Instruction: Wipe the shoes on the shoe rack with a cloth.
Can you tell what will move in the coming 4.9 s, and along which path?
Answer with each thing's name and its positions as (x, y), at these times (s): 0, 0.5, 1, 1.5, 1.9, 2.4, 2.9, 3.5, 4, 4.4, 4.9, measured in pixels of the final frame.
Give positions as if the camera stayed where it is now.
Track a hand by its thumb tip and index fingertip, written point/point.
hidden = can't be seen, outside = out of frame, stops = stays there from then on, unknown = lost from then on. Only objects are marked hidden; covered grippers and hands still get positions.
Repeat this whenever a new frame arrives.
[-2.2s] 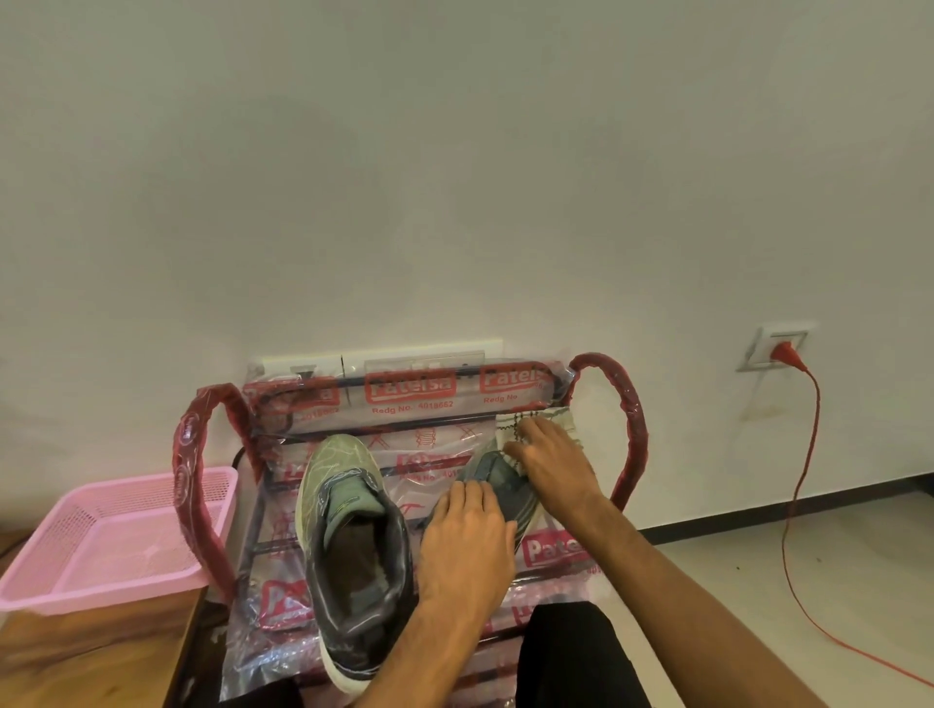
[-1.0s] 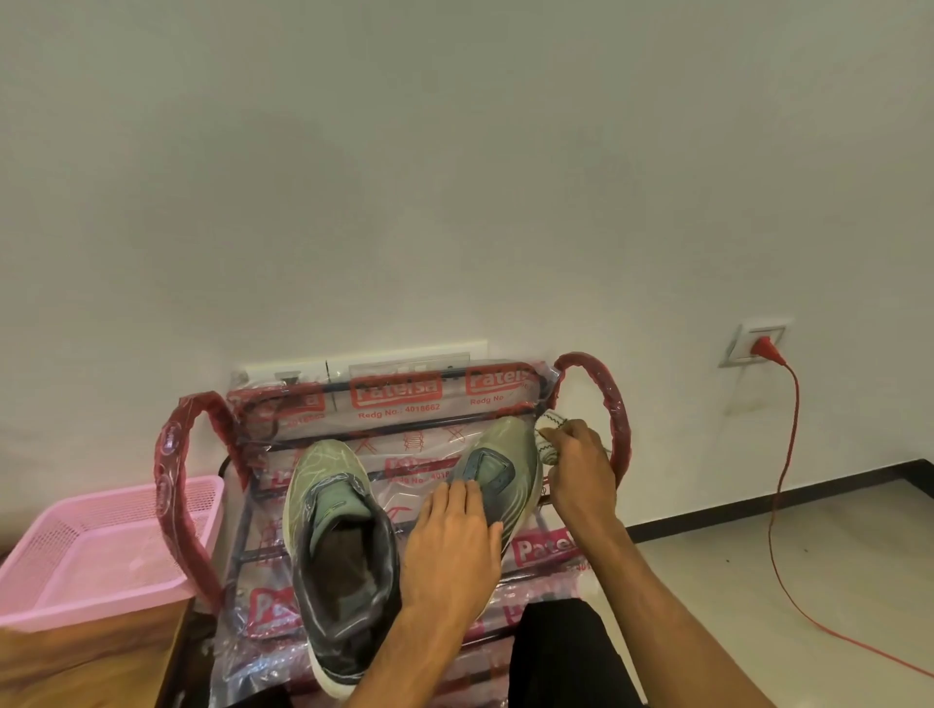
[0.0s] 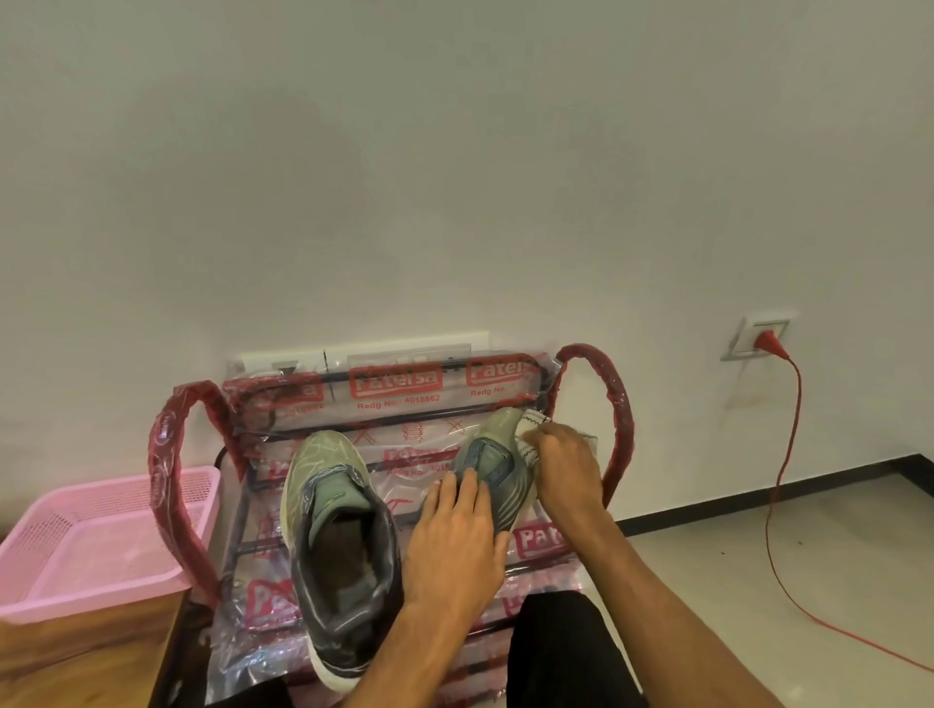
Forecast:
green and grey sneaker: (479, 493) (472, 495) (475, 497) (482, 493) (479, 503) (475, 502) (471, 506) (477, 506) (474, 509) stops
white checked cloth: (543, 435) (511, 423) (528, 432) (548, 431) (551, 426) (559, 441) (537, 450) (557, 434) (543, 441) (545, 459) (545, 447)
left hand: (512, 519)/(483, 462) (510, 521)/(479, 464) (513, 518)/(482, 464) (523, 514)/(496, 469) (525, 507)/(509, 448) (519, 507)/(510, 453) (518, 502)/(508, 455) (522, 509)/(509, 452) (510, 509)/(516, 459) (502, 505)/(516, 458) (515, 505)/(515, 446)
right hand: (521, 458)/(522, 433) (501, 459)/(486, 430) (512, 462)/(499, 439) (553, 439)/(537, 420) (530, 474)/(525, 428) (534, 516)/(533, 465) (517, 514)/(508, 470) (531, 472)/(527, 432) (519, 470)/(516, 432) (509, 536)/(510, 483) (522, 496)/(516, 449)

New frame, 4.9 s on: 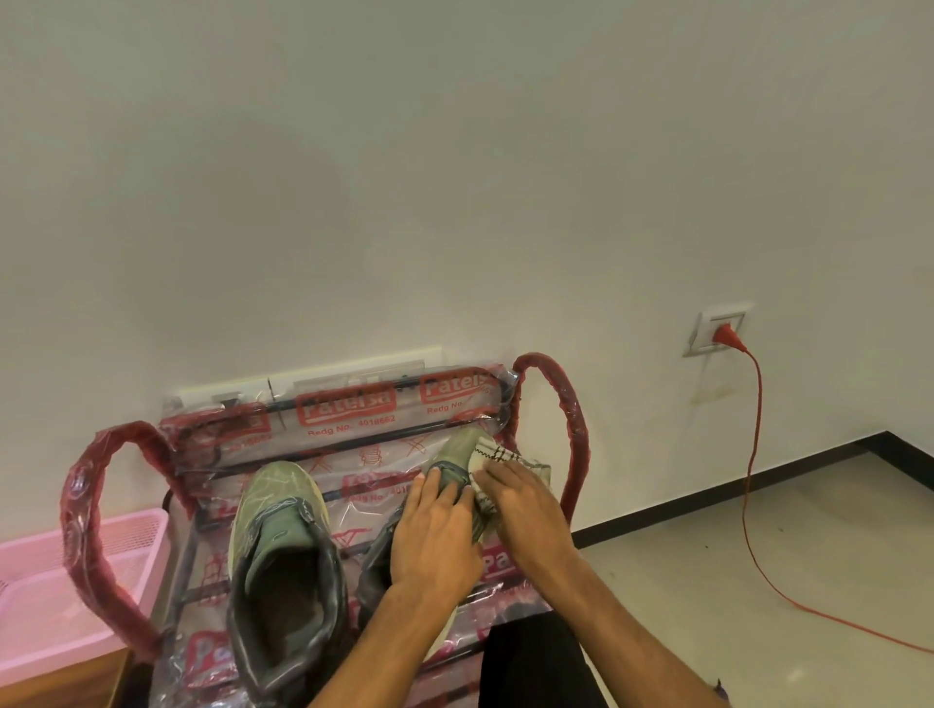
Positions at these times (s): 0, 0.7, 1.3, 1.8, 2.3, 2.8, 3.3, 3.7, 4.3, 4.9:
white checked cloth: (505, 461) (508, 475) (496, 431) (492, 428) (460, 432) (483, 432) (488, 434) (485, 431) (462, 435) (487, 423)
left hand: (474, 525)/(472, 463) (479, 524)/(477, 473) (489, 531)/(474, 464) (478, 542)/(465, 467) (482, 546)/(463, 473) (484, 542)/(465, 472) (483, 539)/(463, 469) (480, 539)/(458, 470) (472, 544)/(454, 476) (480, 544)/(460, 473)
right hand: (484, 514)/(475, 465) (473, 566)/(473, 511) (491, 447)/(488, 415) (480, 471)/(472, 429) (464, 491)/(447, 460) (477, 498)/(465, 459) (491, 504)/(474, 459) (475, 484)/(467, 444) (466, 492)/(451, 455) (487, 462)/(470, 423)

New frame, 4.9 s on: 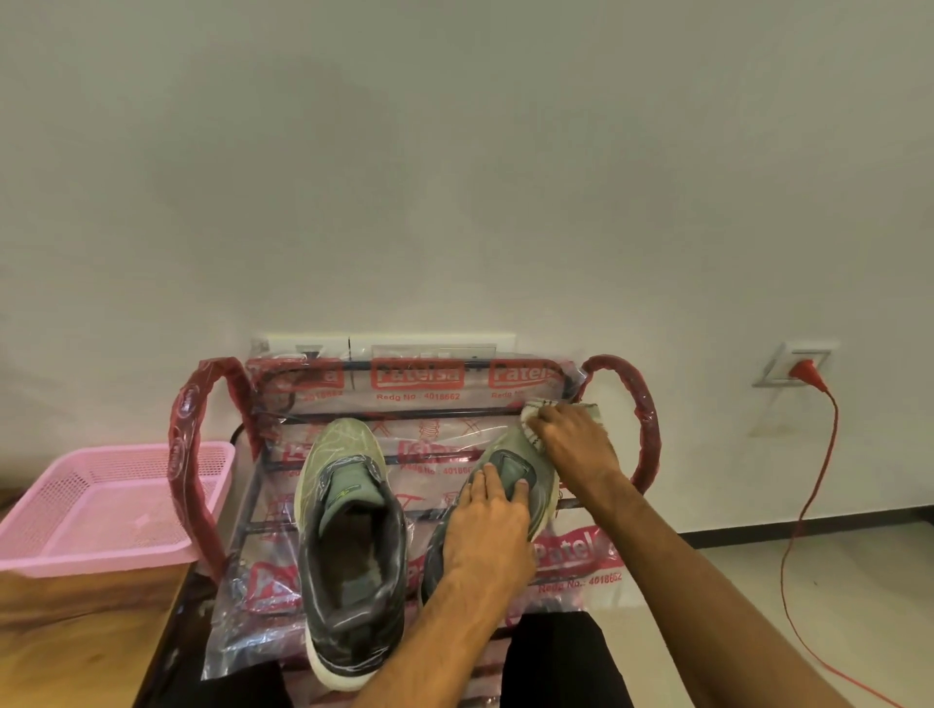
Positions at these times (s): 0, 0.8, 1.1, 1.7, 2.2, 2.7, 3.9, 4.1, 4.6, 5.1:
white checked cloth: (547, 418) (533, 432) (530, 426) (537, 430) (541, 426) (526, 433) (524, 432) (533, 426) (532, 443) (539, 443)
left hand: (534, 534)/(521, 461) (532, 533)/(521, 465) (532, 532)/(517, 465) (533, 533)/(521, 464) (530, 532)/(518, 468) (527, 530)/(513, 468) (527, 529)/(515, 467) (526, 531)/(516, 466) (524, 550)/(516, 472) (500, 586)/(520, 490)
right hand: (541, 456)/(530, 415) (530, 497)/(518, 459) (524, 481)/(515, 446) (542, 489)/(524, 442) (523, 467)/(516, 428) (519, 486)/(504, 450) (517, 479)/(505, 441) (528, 446)/(524, 410) (534, 485)/(518, 443) (545, 471)/(531, 435)

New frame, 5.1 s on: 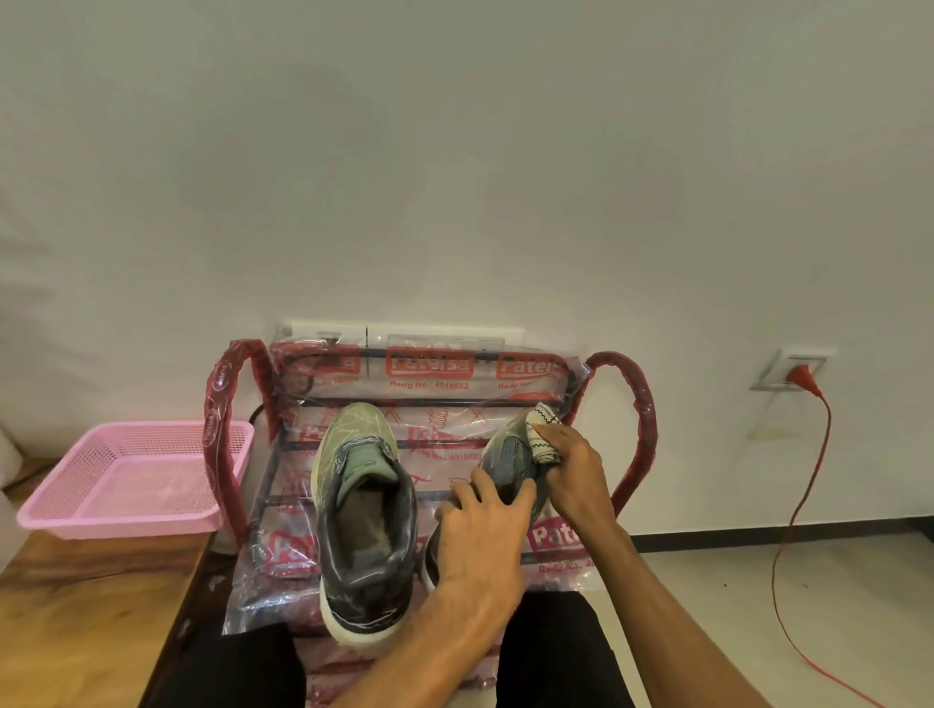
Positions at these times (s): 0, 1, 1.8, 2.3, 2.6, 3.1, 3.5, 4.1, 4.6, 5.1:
green and grey sneaker: (493, 496) (518, 508) (516, 518) (516, 535) (514, 529) (509, 518) (509, 514) (503, 518) stops
white checked cloth: (543, 432) (560, 434) (579, 446) (573, 471) (566, 472) (546, 482) (574, 438) (548, 459) stops
left hand: (503, 560)/(524, 472) (499, 586)/(520, 477) (536, 601)/(550, 501) (529, 595)/(543, 498) (510, 569)/(532, 483) (507, 571)/(524, 481) (501, 570)/(520, 479) (497, 560)/(513, 471) stops
right hand: (547, 459)/(536, 424) (585, 462)/(554, 427) (586, 484)/(567, 440) (576, 512)/(560, 472) (571, 519)/(548, 476) (550, 529)/(529, 486) (582, 456)/(571, 429) (560, 487)/(533, 452) (555, 495)/(535, 460) (543, 507)/(532, 472)

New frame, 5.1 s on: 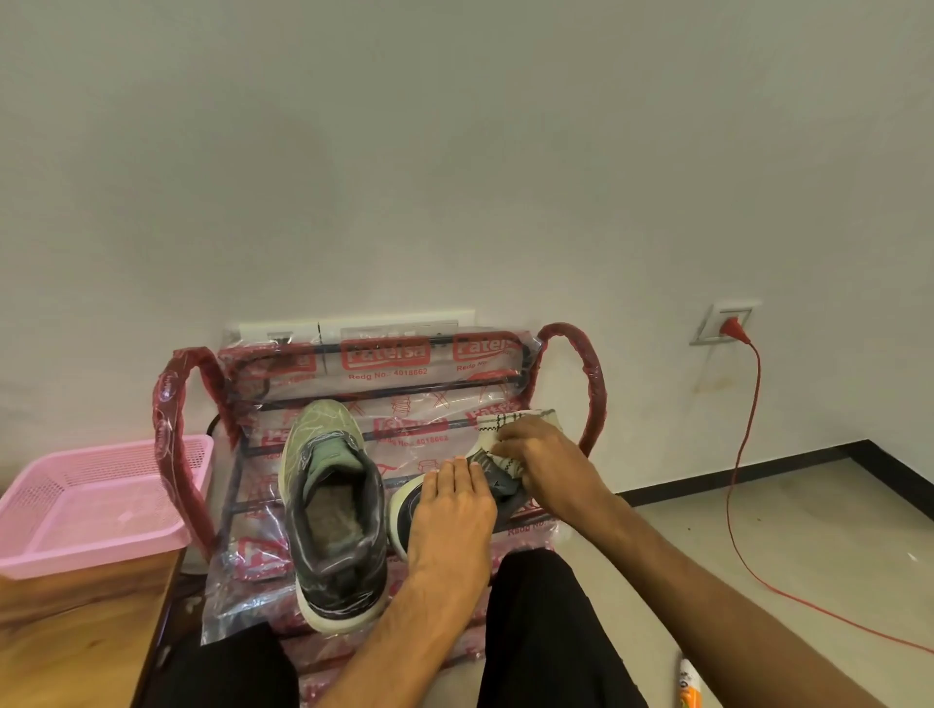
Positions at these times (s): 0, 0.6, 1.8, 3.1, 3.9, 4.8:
white checked cloth: (511, 432) (532, 419) (480, 419) (525, 367) (512, 421) (492, 437)
left hand: (464, 526)/(473, 444) (466, 533)/(480, 446) (458, 533)/(485, 449) (469, 541)/(497, 457) (468, 536)/(502, 456) (461, 530)/(492, 451)
right hand: (509, 474)/(496, 443) (522, 470)/(511, 432) (500, 440)/(473, 411) (540, 380)/(521, 352) (533, 443)/(512, 408) (511, 462)/(482, 434)

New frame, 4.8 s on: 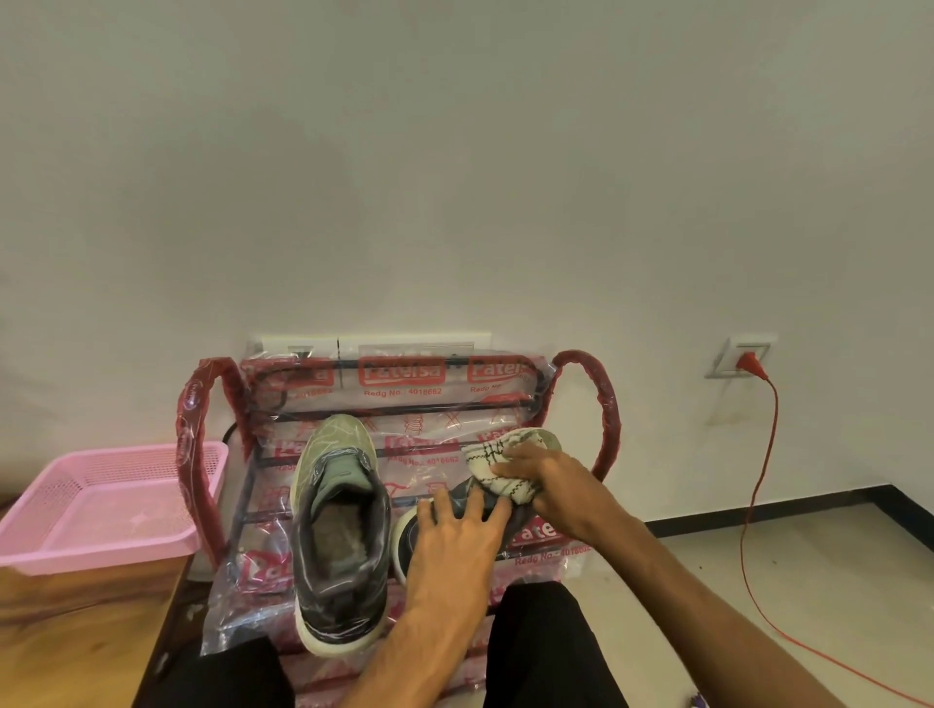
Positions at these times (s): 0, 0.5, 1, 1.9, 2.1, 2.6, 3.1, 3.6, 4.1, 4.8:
white checked cloth: (502, 461) (522, 455) (538, 424) (523, 476) (522, 462) (494, 472) (505, 467) (523, 451) (523, 450) (541, 420)
left hand: (468, 554)/(502, 476) (470, 559)/(509, 482) (461, 551)/(495, 462) (485, 552)/(504, 478) (484, 551)/(502, 475) (479, 546)/(496, 478) (481, 552)/(498, 474) (479, 548)/(497, 470) (476, 550)/(493, 469) (469, 541)/(482, 462)
right hand: (521, 488)/(493, 458) (524, 490)/(513, 450) (549, 441)/(540, 405) (542, 501)/(520, 461) (542, 482)/(522, 444) (522, 490)/(494, 436) (524, 487)/(506, 434) (540, 472)/(522, 431) (540, 471)/(523, 431) (545, 441)/(548, 406)

